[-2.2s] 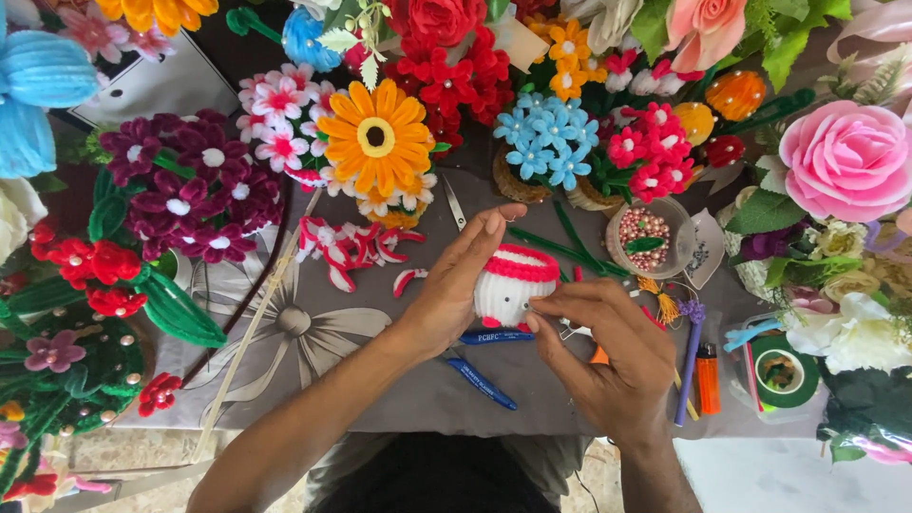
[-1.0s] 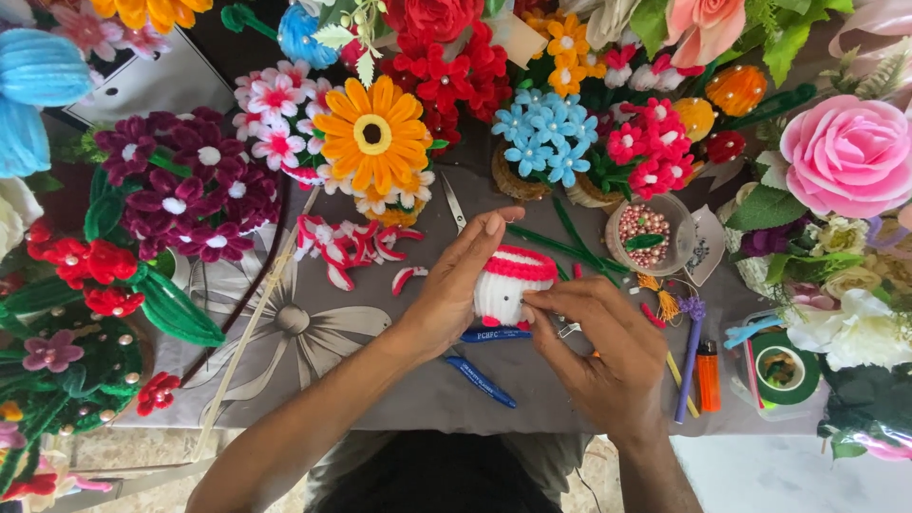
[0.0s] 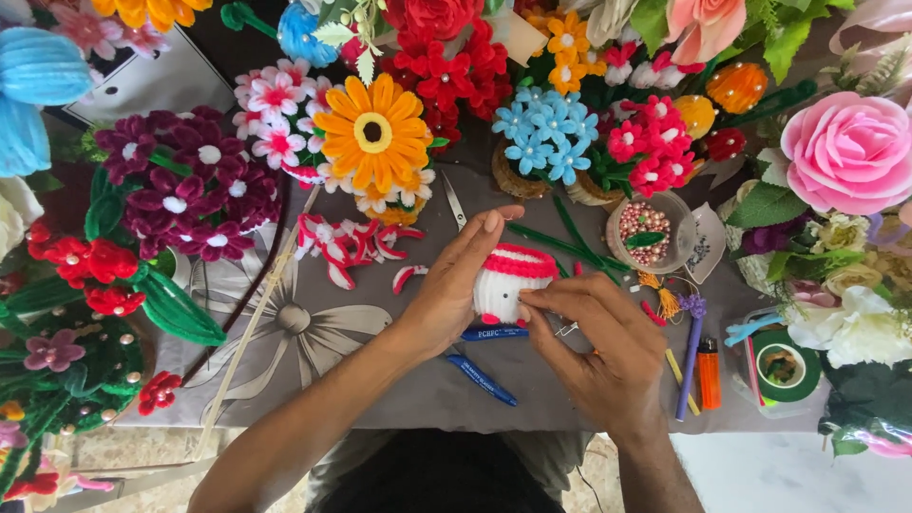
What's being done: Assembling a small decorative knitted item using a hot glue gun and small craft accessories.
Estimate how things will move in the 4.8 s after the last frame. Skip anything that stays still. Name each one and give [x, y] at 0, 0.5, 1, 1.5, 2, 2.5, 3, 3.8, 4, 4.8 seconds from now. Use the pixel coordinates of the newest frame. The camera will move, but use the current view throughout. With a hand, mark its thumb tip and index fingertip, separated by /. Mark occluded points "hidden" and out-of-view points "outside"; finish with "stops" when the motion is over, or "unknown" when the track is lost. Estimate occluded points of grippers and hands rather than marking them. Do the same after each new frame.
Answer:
right hand: [523, 312]/[528, 292] [520, 310]/[529, 288] [544, 304]/[553, 284] [522, 313]/[532, 295] [521, 313]/[531, 293] [521, 312]/[525, 294] [529, 312]/[532, 298] [520, 314]/[526, 299] stops

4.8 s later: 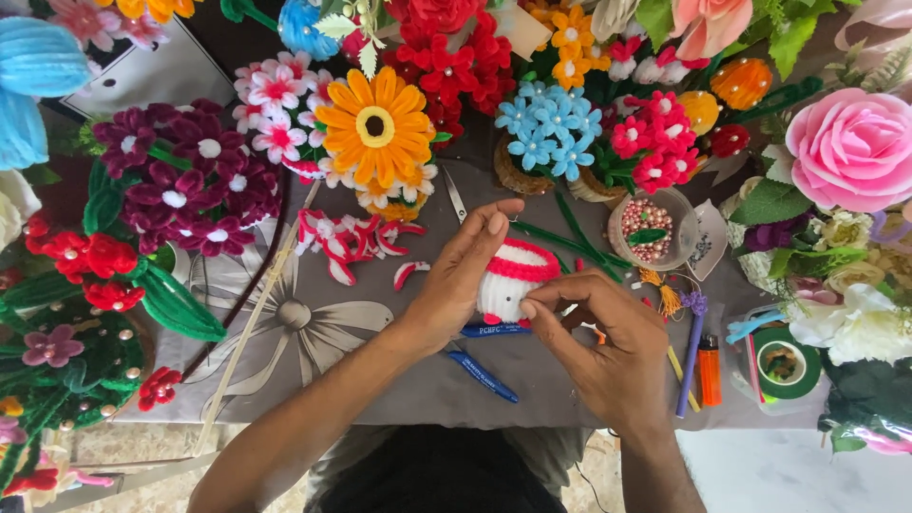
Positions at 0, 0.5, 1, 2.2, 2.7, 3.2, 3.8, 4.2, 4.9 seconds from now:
small white knitted pot with red rim: [514, 278] [514, 277] [516, 277] [516, 279] [517, 274] [514, 264] stops
left hand: [497, 222]/[524, 209] [495, 219]/[523, 210] [496, 218]/[523, 207] [496, 220]/[524, 208] [491, 223]/[518, 204] [475, 233]/[492, 198] [473, 234]/[485, 197] stops
right hand: [526, 308]/[528, 300] [524, 307]/[529, 296] [526, 308]/[531, 293] [527, 306]/[529, 293] [543, 299]/[547, 285] [515, 303]/[543, 296] [515, 299]/[540, 290] [516, 298]/[539, 287] [514, 303]/[549, 290]

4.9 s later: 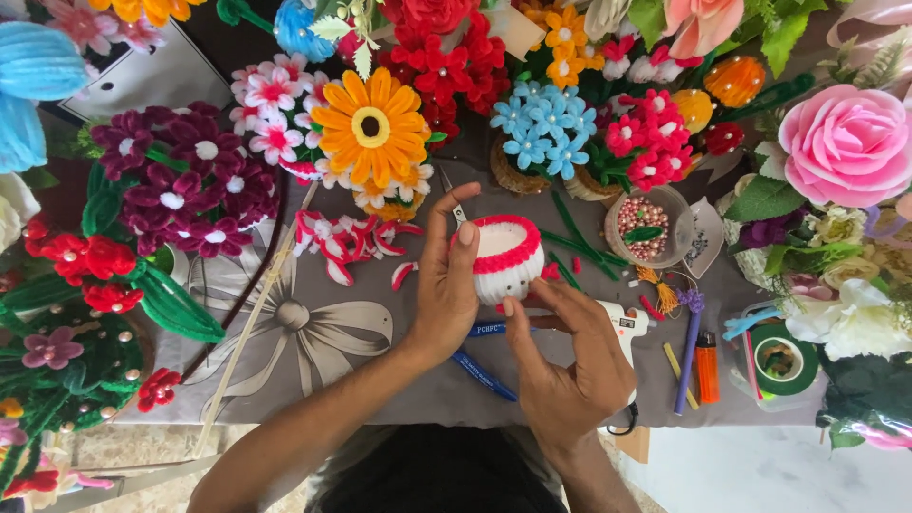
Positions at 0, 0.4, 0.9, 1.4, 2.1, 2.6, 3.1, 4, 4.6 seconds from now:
small white knitted pot with red rim: [504, 258] [505, 258] [505, 258] [507, 264] [510, 271] [509, 271] [510, 272] [526, 302] [518, 301]
left hand: [467, 227]/[479, 193] [469, 230]/[479, 194] [470, 230]/[480, 195] [467, 219]/[489, 196] [477, 219]/[506, 204] [477, 216]/[508, 205] [481, 219]/[510, 207] [513, 243]/[539, 224] [505, 235]/[544, 229]
right hand: [509, 299]/[543, 285] [510, 292]/[536, 283] [511, 294]/[535, 282] [534, 299]/[543, 282] [526, 295]/[535, 282] [534, 290]/[536, 283] [525, 294]/[533, 289] [540, 269]/[539, 242] [579, 227]/[577, 220]

